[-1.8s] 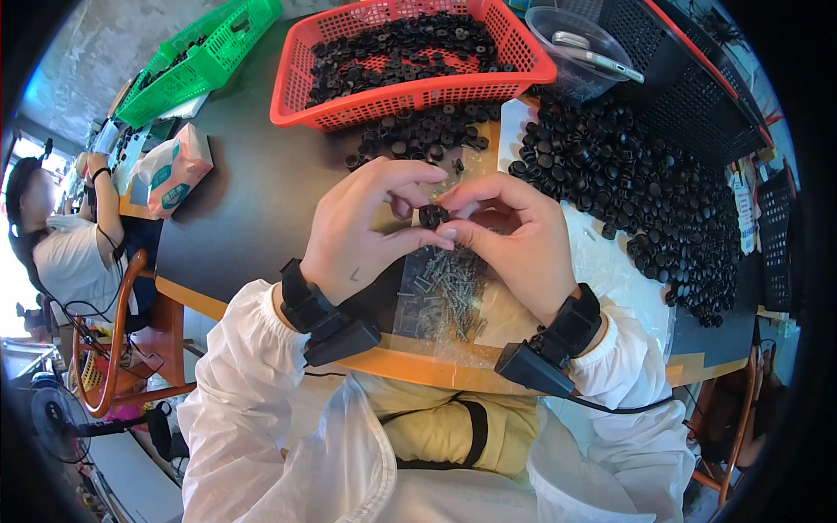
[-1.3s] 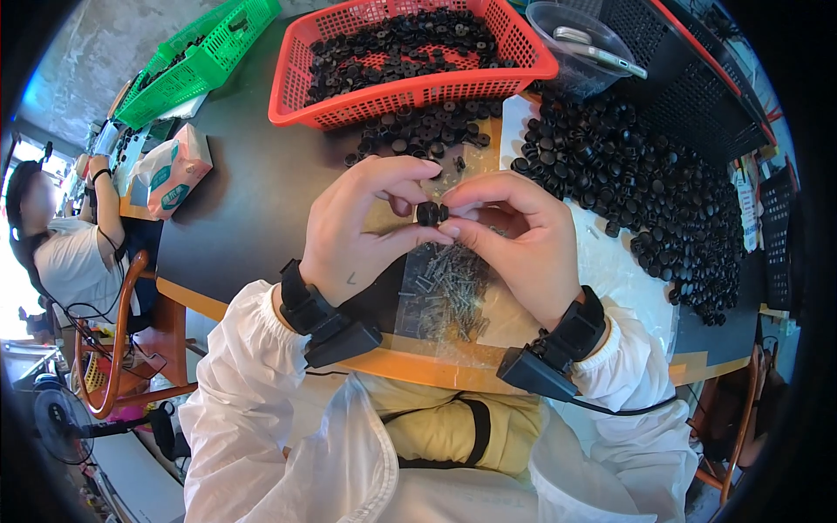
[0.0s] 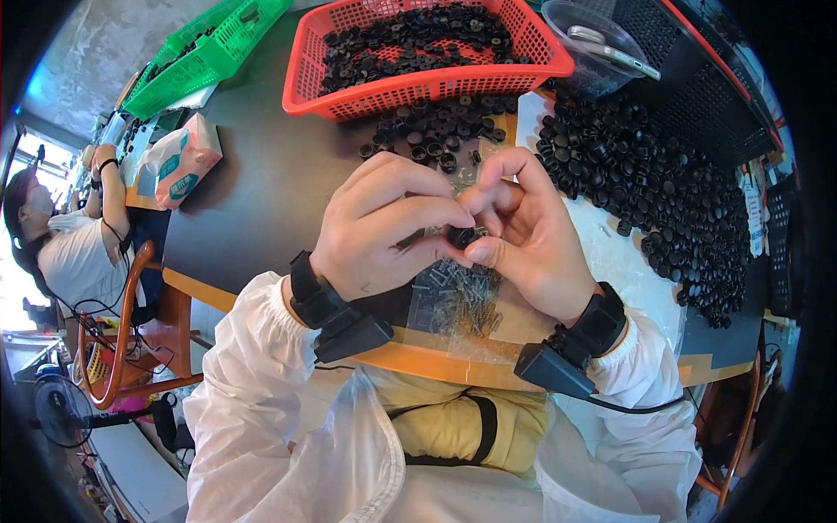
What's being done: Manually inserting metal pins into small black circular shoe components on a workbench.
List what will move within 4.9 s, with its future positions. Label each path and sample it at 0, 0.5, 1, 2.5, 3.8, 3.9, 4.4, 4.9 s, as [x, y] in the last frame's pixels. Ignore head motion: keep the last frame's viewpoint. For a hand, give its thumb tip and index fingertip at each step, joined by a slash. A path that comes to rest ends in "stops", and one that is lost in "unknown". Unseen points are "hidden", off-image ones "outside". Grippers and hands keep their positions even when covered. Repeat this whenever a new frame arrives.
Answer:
small black disc: hidden hidden hidden [512, 159] [494, 184] [499, 174] [508, 161] [490, 177]
metal pin: hidden hidden [397, 238] [502, 159] [484, 184] [489, 171] [499, 157] [482, 176]
left hand: [451, 248]/[464, 219] [452, 243]/[464, 215] [401, 266]/[408, 235] [473, 172]/[487, 155] [461, 186]/[475, 171] [464, 194]/[475, 167] [422, 166]/[421, 148] [460, 192]/[475, 161]
right hand: [462, 257]/[476, 181] [460, 248]/[480, 191] [608, 125]/[603, 101] [509, 176]/[506, 148] [493, 202]/[500, 175] [499, 198]/[502, 169] [511, 174]/[512, 150] [488, 198]/[490, 173]

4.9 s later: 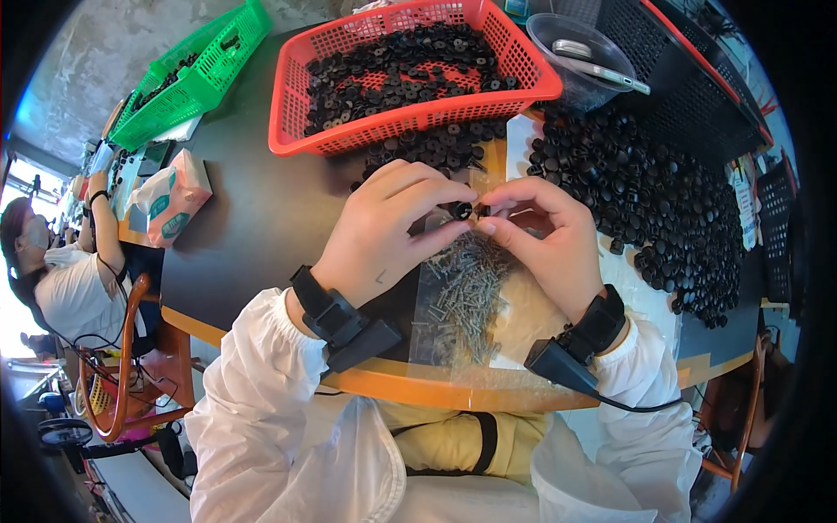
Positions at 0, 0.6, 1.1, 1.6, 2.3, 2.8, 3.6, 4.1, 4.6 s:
small black disc: [483, 209] [477, 226] [482, 224] [473, 227] [480, 227] [485, 249] hidden hidden hidden
black round cap: [460, 209] [463, 225] [466, 227] [463, 227] [466, 227] [475, 248] [487, 268] [488, 282] hidden
metal pin: [475, 209] [472, 226] [476, 226] hidden hidden hidden hidden hidden hidden
left hand: [453, 225]/[467, 195] [458, 241]/[456, 203] [469, 248]/[460, 209] [473, 248]/[456, 206] [463, 246]/[454, 206] [477, 263]/[471, 226] [484, 291]/[497, 245] [494, 286]/[501, 270] [459, 272]/[472, 239]
right hand: [481, 230]/[482, 205] [478, 244]/[484, 213] [481, 239]/[489, 209] [485, 245]/[486, 215] [487, 245]/[492, 192] [480, 264]/[461, 229] [484, 289]/[470, 249] [487, 294]/[472, 262] [642, 145]/[639, 116]

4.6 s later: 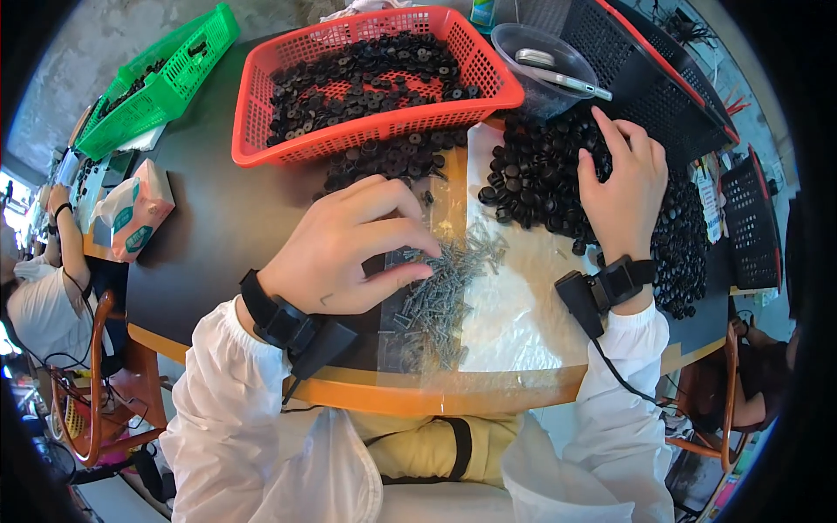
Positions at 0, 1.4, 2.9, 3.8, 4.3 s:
left hand: [419, 280]/[431, 246] [409, 236]/[417, 224] [402, 199]/[397, 179] [404, 215]/[404, 186] [410, 228]/[405, 198]
right hand: [599, 147]/[596, 120] [499, 206]/[484, 195] [470, 235]/[456, 232] [460, 241]/[447, 232] [454, 247]/[449, 237]

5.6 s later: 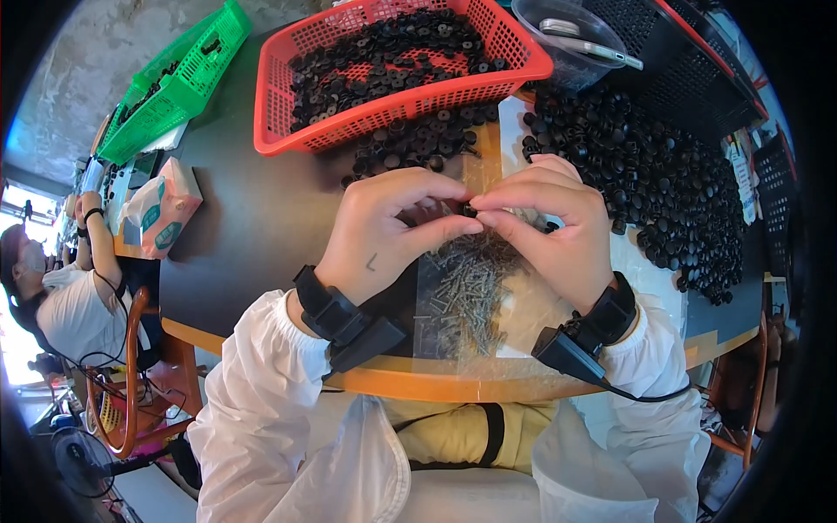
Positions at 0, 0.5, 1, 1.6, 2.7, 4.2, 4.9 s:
small black disc: [467, 211] [463, 206] [465, 213] hidden [464, 220] [510, 177] [503, 191]
metal pin: hidden hidden [476, 213] [486, 221] [475, 221] [496, 173] [487, 188]
left hand: [466, 231]/[460, 201] [462, 225]/[462, 200] [462, 229]/[465, 207] [461, 232]/[457, 221] [471, 240]/[457, 206] [368, 204]/[338, 159] [393, 210]/[391, 176]
right hand: [491, 220]/[484, 202] [501, 214]/[492, 191] [499, 220]/[500, 208] [492, 232]/[498, 219] [492, 226]/[494, 218] [512, 197]/[507, 161] [503, 213]/[498, 177]

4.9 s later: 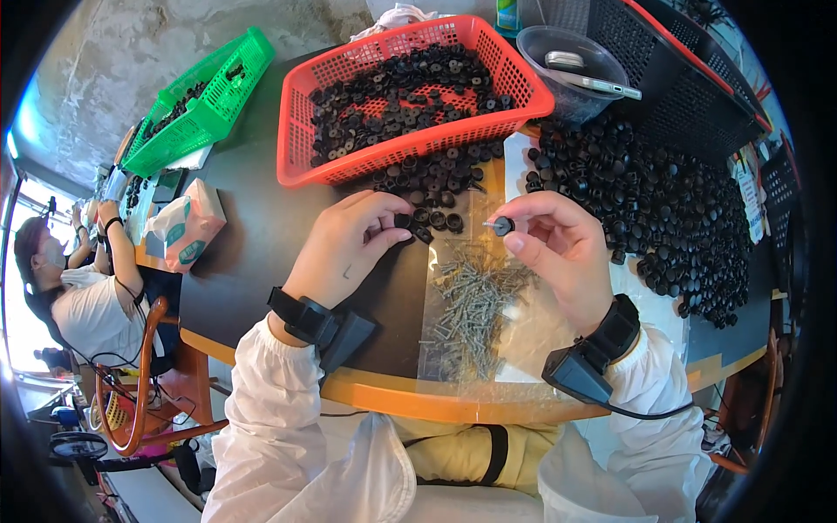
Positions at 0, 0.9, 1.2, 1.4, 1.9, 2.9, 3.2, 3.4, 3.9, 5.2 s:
small black disc: [504, 226] [473, 253] [472, 257] [476, 257] [475, 260] [474, 266] [471, 264] [474, 266] hidden hidden
metal pin: [489, 224] [466, 255] [465, 257] [468, 257] hidden hidden hidden hidden hidden hidden
black round cap: [403, 221] [452, 257] [452, 257] [452, 256] [454, 257] [460, 266] [456, 264] [460, 264] [463, 267] hidden
left hand: [405, 241]/[404, 209] [458, 280]/[458, 234] [457, 280]/[449, 239] [452, 280]/[443, 237] [458, 280]/[449, 241] [463, 289]/[455, 249] [461, 289]/[450, 249] [462, 284]/[451, 244] [458, 279]/[459, 244] [424, 228]/[434, 217]
right hand: [504, 247]/[500, 213] [478, 268]/[482, 244] [477, 275]/[480, 248] [482, 274]/[484, 249] [480, 276]/[482, 251] [477, 281]/[480, 256] [473, 284]/[475, 252] [480, 282]/[477, 253] [478, 283]/[473, 239] [564, 187]/[553, 165]

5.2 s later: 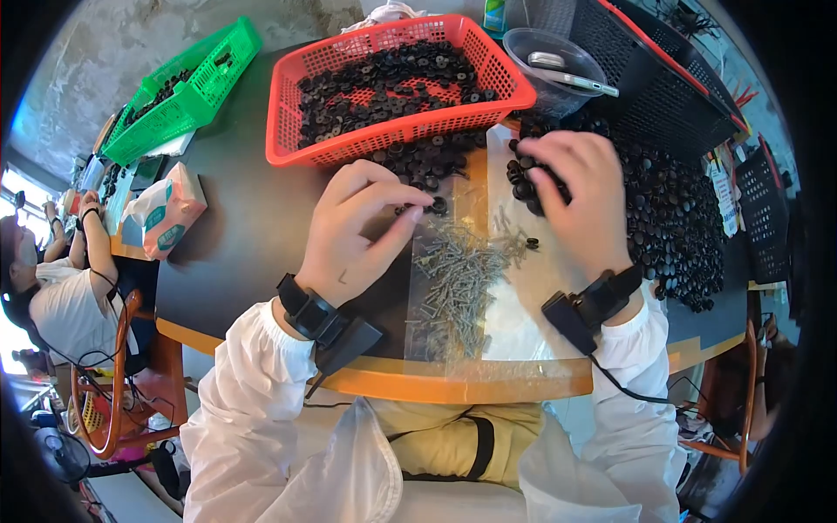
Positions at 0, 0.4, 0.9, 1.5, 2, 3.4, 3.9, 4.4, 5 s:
small black disc: hidden hidden hidden hidden hidden [455, 212] [488, 205] [488, 198] [477, 210]
metal pin: hidden hidden hidden hidden hidden [463, 218] [487, 204] [479, 192] [471, 210]
black round cap: [439, 207] [439, 207] [437, 204] [448, 194] [448, 194] [448, 194] [448, 194] [450, 189] [457, 210]
left hand: [408, 210]/[419, 198] [421, 237]/[429, 227] [426, 217]/[429, 187] [401, 219]/[400, 180] [426, 196]/[422, 169] [443, 229]/[436, 208] [430, 205]/[431, 177] [447, 207]/[450, 179] [453, 230]/[456, 190]
right hand: [543, 174]/[533, 153] [493, 200]/[476, 188] [482, 204]/[481, 196] [482, 220]/[481, 211] [480, 220]/[480, 213] [472, 233]/[476, 218] [480, 228]/[483, 194] [482, 213]/[492, 187] [468, 228]/[478, 202]

